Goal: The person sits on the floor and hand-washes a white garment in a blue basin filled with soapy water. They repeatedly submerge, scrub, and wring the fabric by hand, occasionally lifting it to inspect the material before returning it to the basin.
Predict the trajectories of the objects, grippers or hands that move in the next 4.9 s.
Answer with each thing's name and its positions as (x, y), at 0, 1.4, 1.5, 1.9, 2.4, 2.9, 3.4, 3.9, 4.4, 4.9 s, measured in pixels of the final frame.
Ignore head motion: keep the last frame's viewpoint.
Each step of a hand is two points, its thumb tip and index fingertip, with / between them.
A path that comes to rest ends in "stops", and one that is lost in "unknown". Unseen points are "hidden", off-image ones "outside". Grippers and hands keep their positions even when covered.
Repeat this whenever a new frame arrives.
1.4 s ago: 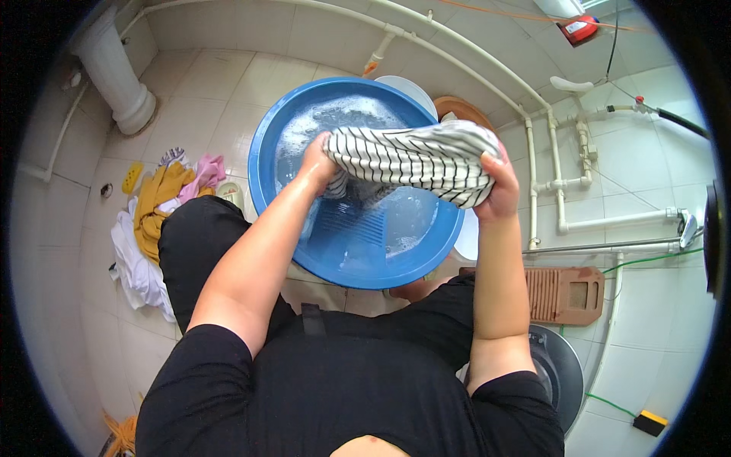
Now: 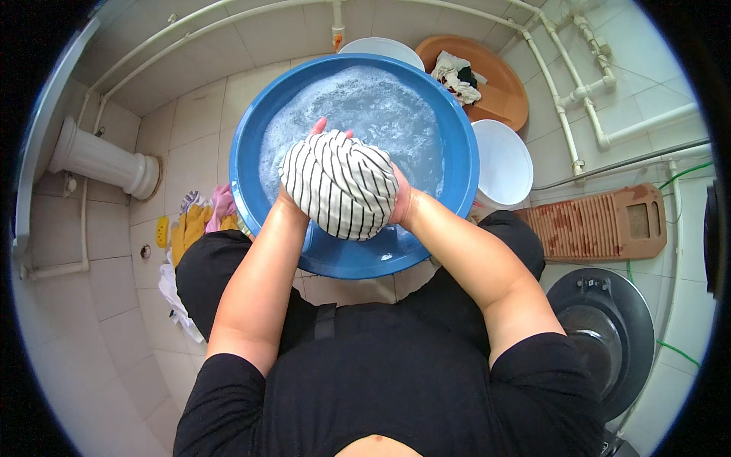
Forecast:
black-and-white striped garment: (339, 185) (328, 201) (326, 198) (365, 141) (454, 82) stops
white shirt with beige collar: (170, 286) (170, 286) (170, 286) (170, 286) (170, 286) (170, 286) (170, 286) (170, 286) (188, 311) (128, 298)
left hand: (312, 141)/(333, 123) (326, 170)/(340, 165) (320, 168)/(335, 164) (311, 135)/(327, 128) (318, 149)/(324, 147) (317, 131)/(320, 125) (150, 242)/(154, 237) (226, 284)/(229, 286) (228, 295)/(231, 299) (79, 302)/(74, 293)
right hand: (362, 150)/(334, 159) (351, 186)/(357, 175) (353, 173)/(359, 167) (428, 132)/(407, 121) (406, 118)/(388, 121) (361, 145)/(352, 139) (345, 189)/(344, 177) (333, 199)/(334, 191) (338, 199)/(338, 193) (360, 189)/(356, 184)

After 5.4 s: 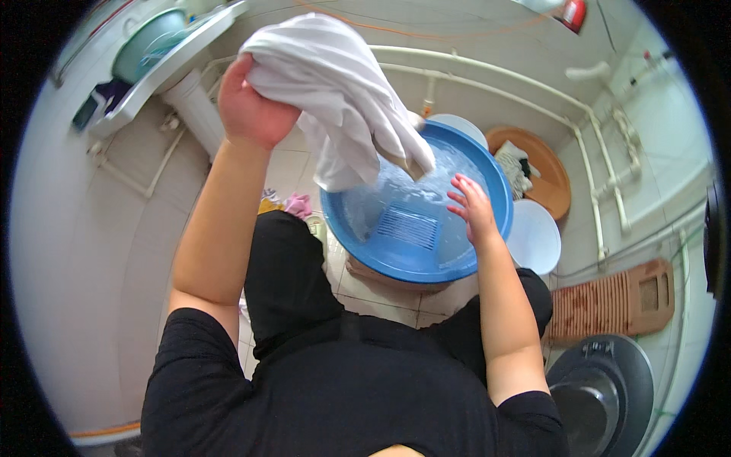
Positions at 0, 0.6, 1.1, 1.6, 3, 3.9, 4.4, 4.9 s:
white shirt with beige collar: (337, 97) (419, 190) (417, 177) (423, 171) (418, 183) (414, 176) (418, 192) (414, 182)
left hand: (244, 58)/(289, 33) (375, 202)/(352, 178) (406, 222)/(402, 190) (407, 202)/(398, 202) (400, 234)/(401, 230) (413, 258)/(410, 257) (404, 227)/(403, 218) (407, 284)/(409, 283)
right hand: (463, 181)/(456, 177) (457, 210)/(467, 199) (438, 214)/(439, 182) (429, 206)/(435, 181) (466, 200)/(474, 195) (497, 162)/(496, 163) (451, 210)/(452, 192) (455, 201)/(457, 190)

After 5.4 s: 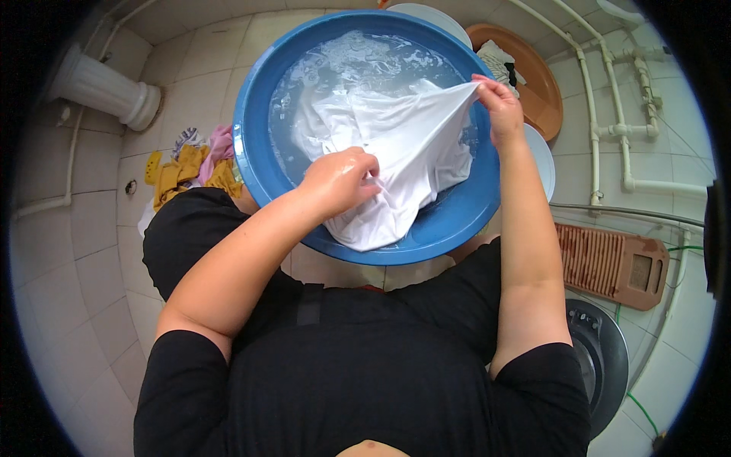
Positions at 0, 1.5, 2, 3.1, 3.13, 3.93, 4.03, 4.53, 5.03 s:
white shirt with beige collar: (394, 154) (391, 143) (379, 155) (388, 149) (385, 148) (406, 151) (383, 162) (379, 138) (376, 154)
left hand: (377, 192)/(372, 178) (326, 89)/(363, 91) (335, 101)/(352, 109) (340, 105)/(361, 112) (335, 107)/(355, 113) (360, 106)/(374, 114) (367, 102)/(380, 115) (360, 140)/(322, 110) (345, 94)/(371, 107)
right hand: (481, 85)/(475, 84) (447, 114)/(443, 87) (408, 123)/(417, 114) (426, 101)/(428, 109) (425, 108)/(428, 115) (350, 141)/(363, 128) (386, 109)/(403, 101) (426, 121)/(436, 118) (406, 137)/(378, 131)

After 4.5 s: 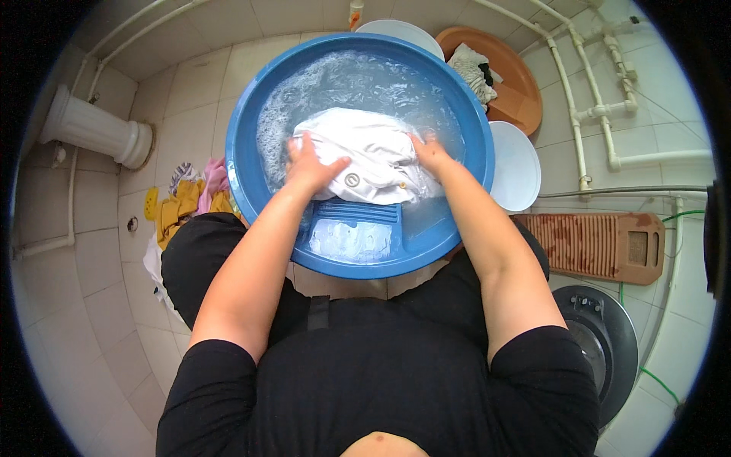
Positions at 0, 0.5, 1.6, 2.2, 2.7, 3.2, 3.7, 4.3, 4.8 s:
white shirt with beige collar: (362, 157) (358, 174) (357, 161) (358, 193) (357, 148) (364, 158) (358, 186) (356, 171) (358, 165)
left hand: (344, 162)/(305, 137) (322, 122)/(349, 130) (348, 133)/(332, 125) (352, 168)/(349, 167) (320, 128)/(311, 127) (348, 136)/(326, 119) (343, 132)/(338, 130) (363, 180)/(359, 178) (340, 132)/(327, 130)
right hand: (405, 134)/(415, 130) (382, 155)/(356, 153) (365, 128)/(380, 127) (354, 170)/(363, 177) (390, 105)/(398, 114) (376, 135)/(391, 122) (357, 146)/(363, 151) (363, 196)/(369, 187) (361, 129)/(375, 124)

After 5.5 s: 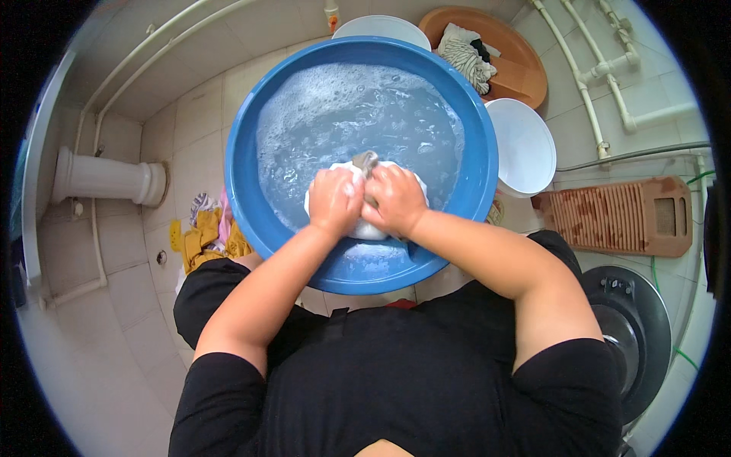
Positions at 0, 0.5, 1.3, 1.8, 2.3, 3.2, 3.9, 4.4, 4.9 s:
white shirt with beige collar: (365, 197) (364, 178) (360, 177) (346, 157) (350, 164) (364, 162) (362, 159) (373, 147) (369, 162)
left hand: (359, 182)/(351, 181) (338, 148)/(336, 150) (349, 147)/(338, 155) (288, 155)/(288, 162) (346, 199)/(343, 194) (331, 156)/(345, 145) (321, 176)/(342, 171) (338, 161)/(364, 160) (328, 168)/(332, 159)
right hand: (361, 204)/(368, 192) (358, 153)/(366, 143) (350, 161)/(361, 157) (390, 132)/(395, 139) (417, 116)/(413, 117) (407, 152)/(417, 146) (310, 219)/(324, 219) (331, 170)/(340, 177) (399, 153)/(417, 156)

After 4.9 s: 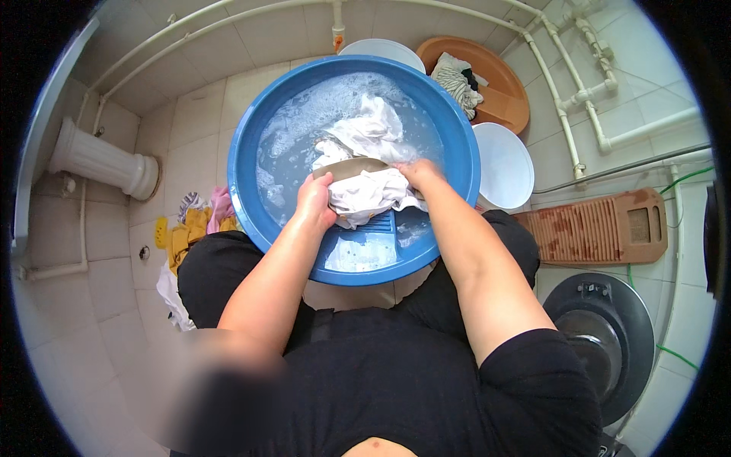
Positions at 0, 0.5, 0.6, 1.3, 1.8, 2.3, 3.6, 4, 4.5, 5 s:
white shirt with beige collar: (365, 171) (370, 150) (366, 154) (371, 150) (362, 158) (369, 156) (371, 144) (356, 166) (367, 172) (373, 177)
left hand: (329, 171)/(332, 165) (342, 164)/(362, 158) (342, 167)/(362, 159) (335, 168)/(359, 161) (331, 166)/(357, 160) (317, 161)/(341, 155) (327, 170)/(341, 169) (377, 183)/(385, 193) (320, 141)/(325, 132) (347, 165)/(366, 169)
right hand: (393, 167)/(409, 172) (349, 153)/(357, 163) (351, 151)/(358, 162) (346, 155)/(354, 167) (376, 136)/(385, 143) (379, 156)/(388, 154) (338, 176)/(343, 185) (377, 149)/(381, 161) (411, 174)/(402, 151) (350, 174)/(365, 177)

